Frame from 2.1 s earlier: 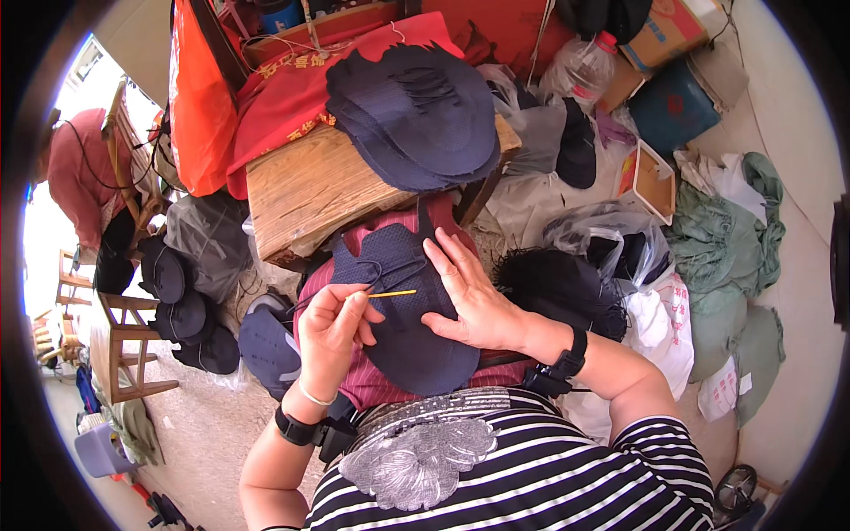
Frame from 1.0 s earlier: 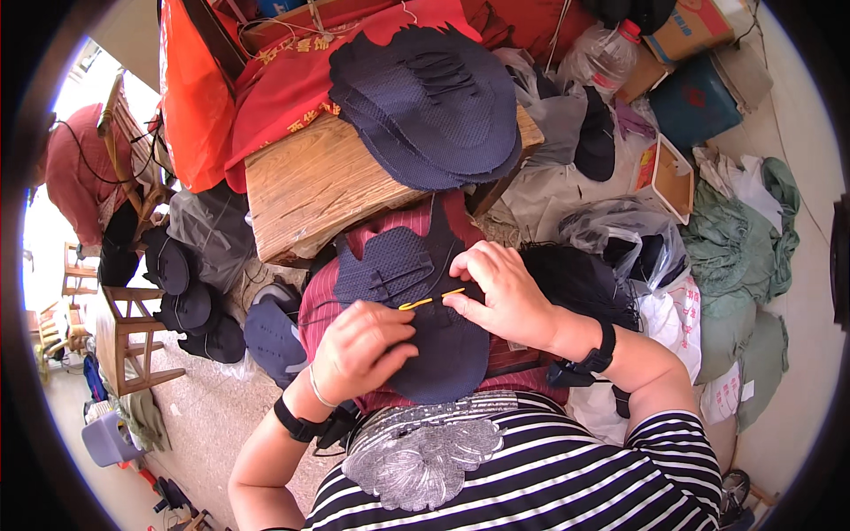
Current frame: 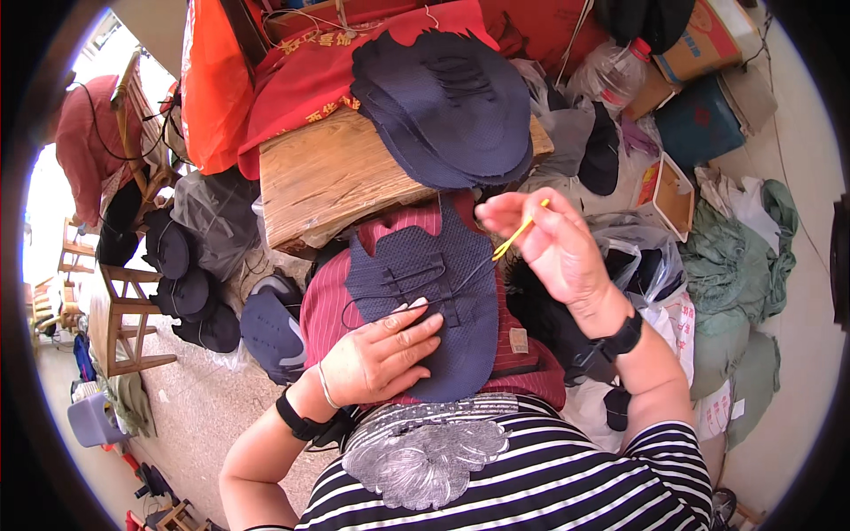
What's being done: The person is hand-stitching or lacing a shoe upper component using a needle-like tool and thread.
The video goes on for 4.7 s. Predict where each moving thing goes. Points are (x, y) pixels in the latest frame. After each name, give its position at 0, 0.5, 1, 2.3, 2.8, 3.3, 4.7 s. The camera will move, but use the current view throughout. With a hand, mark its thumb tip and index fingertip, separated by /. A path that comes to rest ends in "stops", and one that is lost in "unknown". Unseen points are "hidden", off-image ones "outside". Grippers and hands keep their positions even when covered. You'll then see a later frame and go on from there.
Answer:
navy mesh shoe upper: (433, 300) (432, 295) (444, 278) (427, 282) (428, 280) (425, 282) (416, 288)
yellow lacing needle: (521, 230) (623, 135) (642, 133) (431, 297) (430, 298) (428, 294) (359, 336)
black shoelace: (452, 287) (495, 266) (516, 241) (419, 261) (421, 258) (421, 258) (399, 291)
left hand: (420, 370)/(434, 336) (425, 351)/(443, 320) (420, 337)/(442, 308) (408, 347)/(441, 325) (409, 345)/(441, 325) (413, 322)/(394, 321) (365, 356)/(356, 345)
right hand: (540, 207)/(528, 207) (625, 140)/(618, 145) (645, 137)/(635, 140) (438, 298)/(435, 289) (437, 303)/(440, 293) (431, 322)/(426, 283) (416, 332)/(422, 294)

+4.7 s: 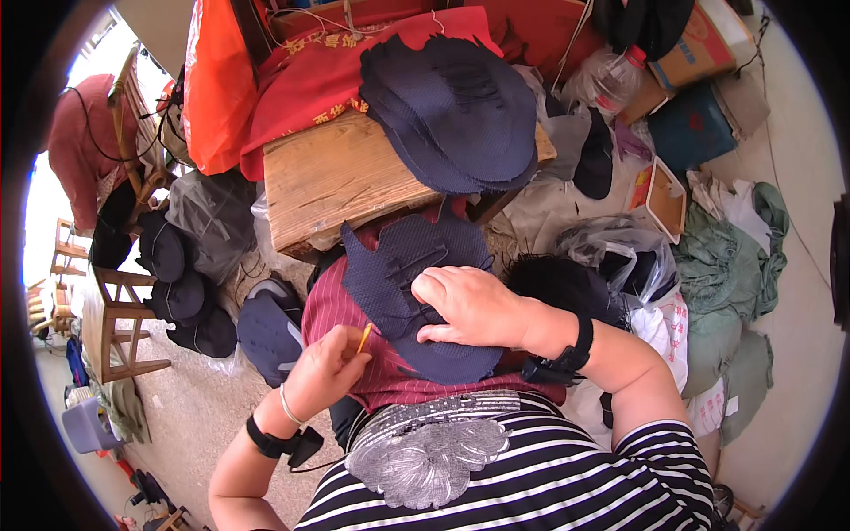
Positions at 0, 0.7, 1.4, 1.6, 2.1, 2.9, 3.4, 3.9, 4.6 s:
navy mesh shoe upper: (422, 292) (426, 293) (414, 292) (414, 269) (414, 269) (414, 269) (429, 292) stops
yellow lacing needle: (364, 340) (313, 352) (258, 364) (338, 366) (439, 294) (469, 341) (481, 283) (456, 288) (449, 296)
black shoelace: (404, 295) (382, 311) (388, 303) (393, 269) (400, 274) (418, 298) (426, 281) (424, 280) (417, 279)
left hand: (370, 360)/(361, 349) (260, 317)/(277, 315) (250, 322)/(259, 293) (335, 315)/(380, 293) (376, 305)/(426, 320) (443, 388)/(450, 390) (426, 330)/(443, 301) (424, 335)/(450, 307) (432, 322)/(411, 319)
right hand: (422, 335)/(428, 297) (456, 336)/(458, 284) (450, 311)/(446, 245) (417, 358)/(384, 325) (427, 323)/(406, 317) (465, 374)/(450, 394) (511, 287)/(501, 282) (480, 285)/(484, 276) (449, 320)/(458, 291)

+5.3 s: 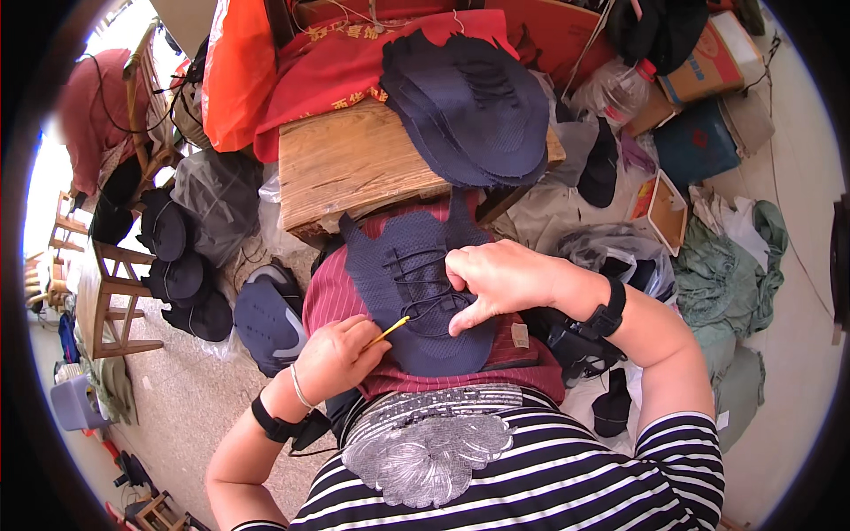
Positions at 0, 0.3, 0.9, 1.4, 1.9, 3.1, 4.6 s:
navy mesh shoe upper: (425, 287) (424, 287) (427, 289) (424, 290) (419, 290) (429, 279) (435, 269)
yellow lacing needle: (389, 331) (400, 316) (406, 311) hidden hidden hidden (405, 335)
black shoelace: (425, 295) (427, 296) (427, 289) (418, 298) (403, 301) (407, 292) (431, 285)
left hand: (385, 345)/(370, 347) (399, 331)/(380, 329) (405, 320)/(407, 303) (370, 320)/(378, 314) (326, 315)/(333, 309) (338, 303)/(349, 310) (396, 342)/(399, 298)
right hand: (458, 332)/(466, 281) (468, 326)/(465, 283) (477, 310)/(480, 301) (459, 304)/(465, 290) (465, 299)/(461, 285) (475, 258)/(485, 240) (420, 341)/(425, 351)

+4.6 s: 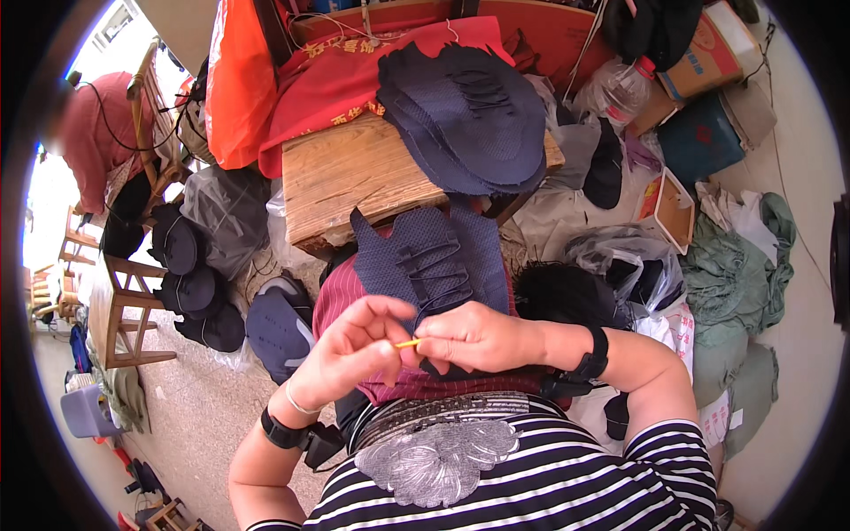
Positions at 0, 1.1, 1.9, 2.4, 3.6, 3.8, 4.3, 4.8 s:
navy mesh shoe upper: (436, 279) (433, 283) (434, 288) (433, 287) (445, 291) stops
yellow lacing needle: (408, 344) (315, 287) (397, 303) (399, 300) (434, 276) (436, 276) (445, 274) (441, 282)
black shoelace: (433, 295) (430, 282) (426, 291) (428, 290) (442, 291) stops
left hand: (399, 350)/(402, 308) (334, 297)/(354, 275) (373, 324)/(375, 315) (371, 314)/(375, 307) (415, 288)/(407, 279) (425, 287)/(409, 275) (433, 293)/(401, 269) (438, 295)/(402, 272)
right hand: (423, 350)/(429, 359) (459, 287)/(454, 279) (450, 291)/(439, 274) (448, 296)/(437, 278) (449, 270)/(455, 263) (452, 270)/(461, 258) (471, 269)/(476, 259) (454, 285)/(489, 284)

